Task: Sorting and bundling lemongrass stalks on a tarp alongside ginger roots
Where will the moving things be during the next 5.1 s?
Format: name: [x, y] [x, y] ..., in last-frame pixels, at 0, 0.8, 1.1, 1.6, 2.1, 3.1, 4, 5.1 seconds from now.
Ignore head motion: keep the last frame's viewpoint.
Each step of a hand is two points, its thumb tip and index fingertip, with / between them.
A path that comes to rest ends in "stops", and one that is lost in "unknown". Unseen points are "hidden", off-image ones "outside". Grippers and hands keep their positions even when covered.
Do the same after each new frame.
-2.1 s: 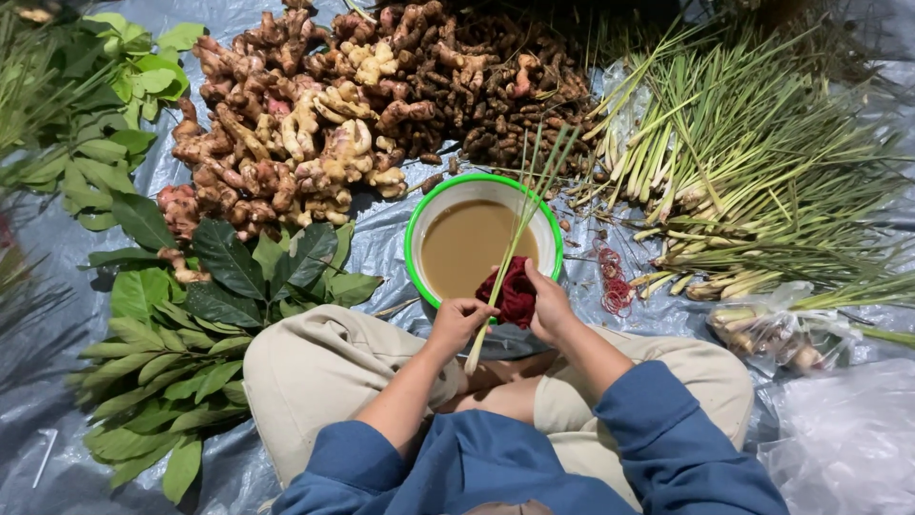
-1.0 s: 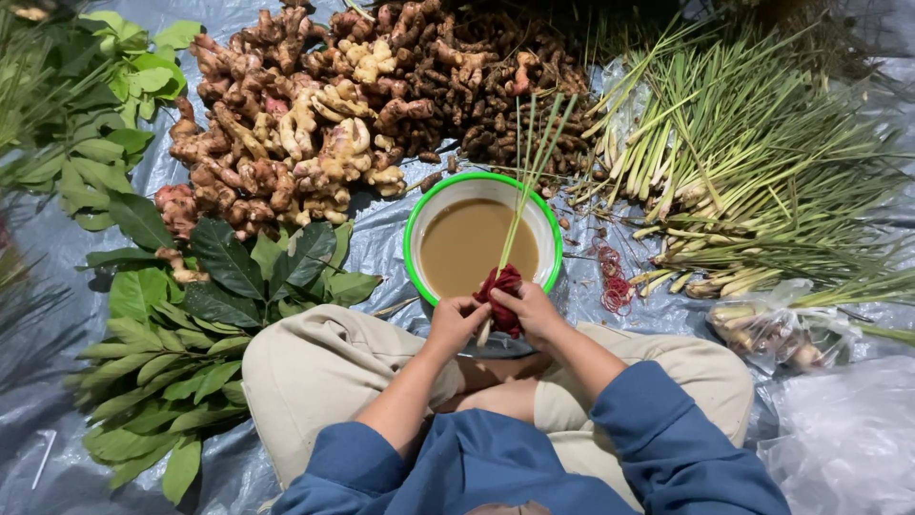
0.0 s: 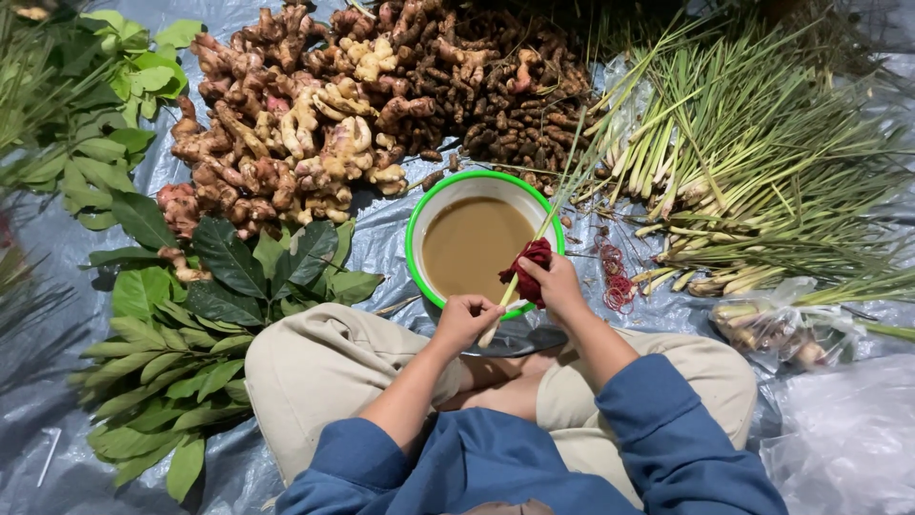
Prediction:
lemongrass stalk: [542, 229] [534, 232] [519, 230] [526, 226] [536, 230] [512, 237] [522, 236] [539, 257]
dark red cloth: [530, 269] [522, 275] [505, 292] [513, 282] [527, 266] [507, 284] [514, 274] [546, 251]
right hand: [514, 260]/[520, 262] [509, 262]/[514, 269] [491, 286]/[496, 291] [499, 275]/[507, 275] [514, 258]/[522, 260] [489, 286]/[500, 285] [501, 277]/[507, 272] [530, 249]/[537, 251]

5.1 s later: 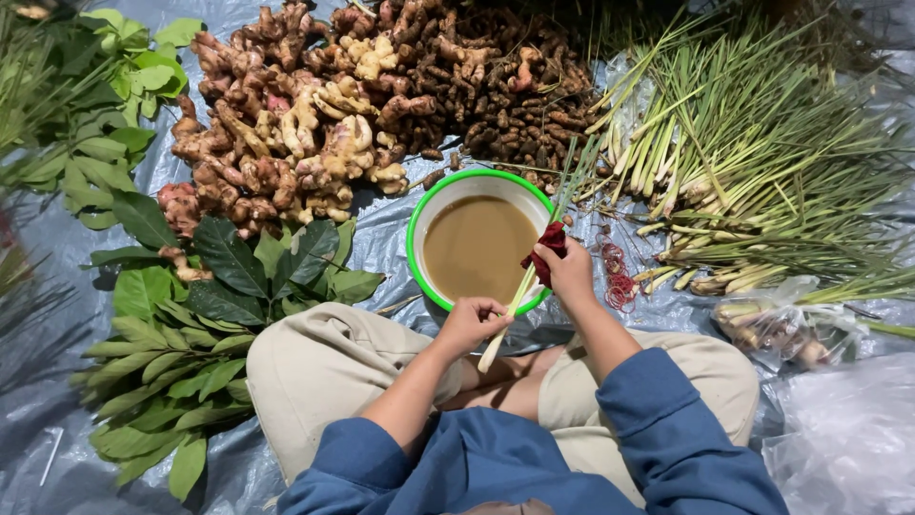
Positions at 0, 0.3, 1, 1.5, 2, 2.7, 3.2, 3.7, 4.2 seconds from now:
lemongrass stalk: [542, 255] [545, 255] [544, 272] [547, 276] [549, 277] [550, 272] [552, 272] [551, 281] [493, 236]
dark red cloth: [549, 249] [555, 247] [570, 241] [580, 236] [594, 230] [617, 225] [635, 223] [656, 223] [656, 227]
left hand: [509, 321]/[510, 312] [512, 325]/[512, 317] [502, 344]/[501, 335] [502, 352]/[500, 344] [496, 355]/[496, 349] [485, 343]/[482, 335] [481, 345]/[480, 336] [479, 350]/[478, 339] [475, 303]/[474, 295]
right hand: [533, 247]/[540, 249] [543, 240]/[549, 244] [561, 229]/[566, 232] [569, 223]/[576, 227] [578, 221]/[585, 225] [607, 208]/[615, 214] [630, 205]/[635, 210] [659, 203]/[663, 208] [679, 207]/[671, 212]

